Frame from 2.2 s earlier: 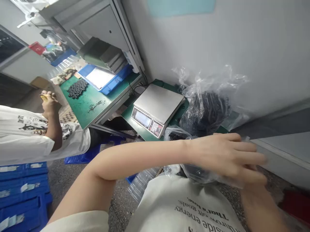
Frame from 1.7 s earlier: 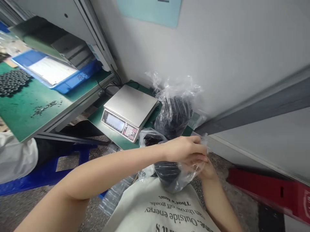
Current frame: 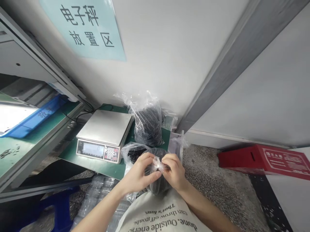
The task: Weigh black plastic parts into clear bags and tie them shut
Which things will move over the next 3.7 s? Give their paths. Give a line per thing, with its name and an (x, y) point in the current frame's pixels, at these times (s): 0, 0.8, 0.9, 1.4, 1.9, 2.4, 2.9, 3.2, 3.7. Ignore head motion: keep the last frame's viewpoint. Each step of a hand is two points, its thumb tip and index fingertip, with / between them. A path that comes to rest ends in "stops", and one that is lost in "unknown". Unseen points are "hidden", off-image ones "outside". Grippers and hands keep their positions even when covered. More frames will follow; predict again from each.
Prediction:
clear bag of black plastic parts: (156, 177) (156, 175) (154, 171) (157, 166) (159, 171) (157, 168) (157, 171) stops
left hand: (158, 168)/(158, 169) (160, 149)/(159, 154) (157, 145)/(157, 149) (150, 141)/(150, 143) (161, 158)/(159, 162) (149, 158)/(150, 161) (159, 149)/(161, 154) (161, 147)/(159, 146) (156, 155)/(160, 156)
right hand: (162, 163)/(160, 162) (159, 169)/(156, 167) (161, 170)/(158, 171) (170, 182)/(166, 187) (160, 149)/(156, 146) (161, 153)/(158, 158) (158, 153)/(160, 158) (154, 154)/(158, 163) (159, 162)/(156, 162)

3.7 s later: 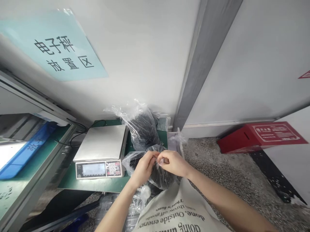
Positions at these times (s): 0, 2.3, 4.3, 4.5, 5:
clear bag of black plastic parts: (161, 172) (185, 151) (179, 139) stops
clear bag of black plastic parts: (142, 128) (142, 128) (88, 119) (78, 126) (81, 134)
left hand: (155, 157)/(160, 157) (184, 141)/(189, 149) (33, 84)/(40, 86) (27, 98)/(35, 100) (37, 128)/(45, 125)
right hand: (161, 163)/(158, 164) (194, 159)/(192, 160) (51, 75)/(70, 86) (45, 92)/(63, 100) (57, 119)/(70, 113)

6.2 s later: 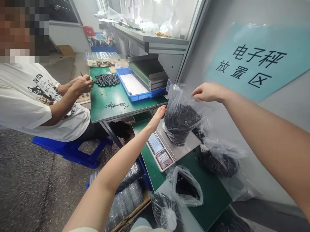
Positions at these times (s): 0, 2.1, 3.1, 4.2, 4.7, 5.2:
large bunch of black plastic strips: hidden hidden (213, 82) (233, 143) (247, 184) (199, 189)
left hand: (163, 107)/(166, 105) (160, 119)/(164, 121) (141, 142)/(144, 144) (174, 186)/(169, 182) (176, 184)/(173, 186) (181, 187)/(178, 192)
right hand: (195, 97)/(192, 98) (181, 109)/(182, 98) (201, 90)/(208, 79) unknown

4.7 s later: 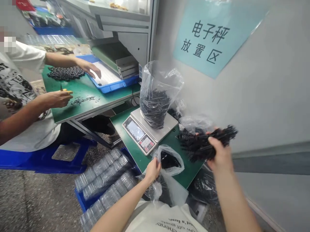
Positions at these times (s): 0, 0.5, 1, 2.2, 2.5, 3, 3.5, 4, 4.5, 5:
large bunch of black plastic strips: (206, 143) (179, 160) (167, 158) hidden hidden hidden hidden hidden hidden hidden
small bunch of black plastic strips: hidden hidden hidden hidden hidden (170, 73) (181, 160) (172, 157) hidden hidden
left hand: (161, 162)/(159, 164) (165, 163)/(163, 167) (160, 158)/(159, 163) (163, 165)/(162, 169) (164, 165)/(162, 169) (163, 165)/(162, 170) (175, 169)/(168, 153) (168, 161)/(166, 153) (147, 109)/(136, 99) (158, 80)/(153, 82)
right hand: (208, 137)/(215, 129) (184, 157)/(188, 152) (167, 166)/(163, 156) (150, 98)/(149, 95) (157, 96)/(154, 92) (165, 79)/(168, 75) (179, 160)/(178, 158) (175, 158)/(174, 152) (180, 170)/(175, 162) (175, 95)/(173, 80)

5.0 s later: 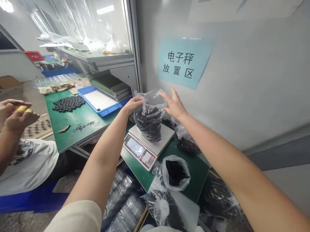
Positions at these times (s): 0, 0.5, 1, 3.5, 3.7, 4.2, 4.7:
clear bag of black plastic parts: (149, 121) (154, 120) (202, 201) (217, 228) (212, 229) (206, 227) (199, 224)
left hand: (147, 99)/(144, 101) (137, 81)/(137, 91) (176, 135)/(178, 145) outside outside (207, 221)/(219, 219) (217, 219)/(219, 213)
right hand: (164, 109)/(160, 97) (179, 106)/(183, 110) outside outside/(211, 220) (246, 228)/(211, 219) outside (221, 220)/(219, 222)

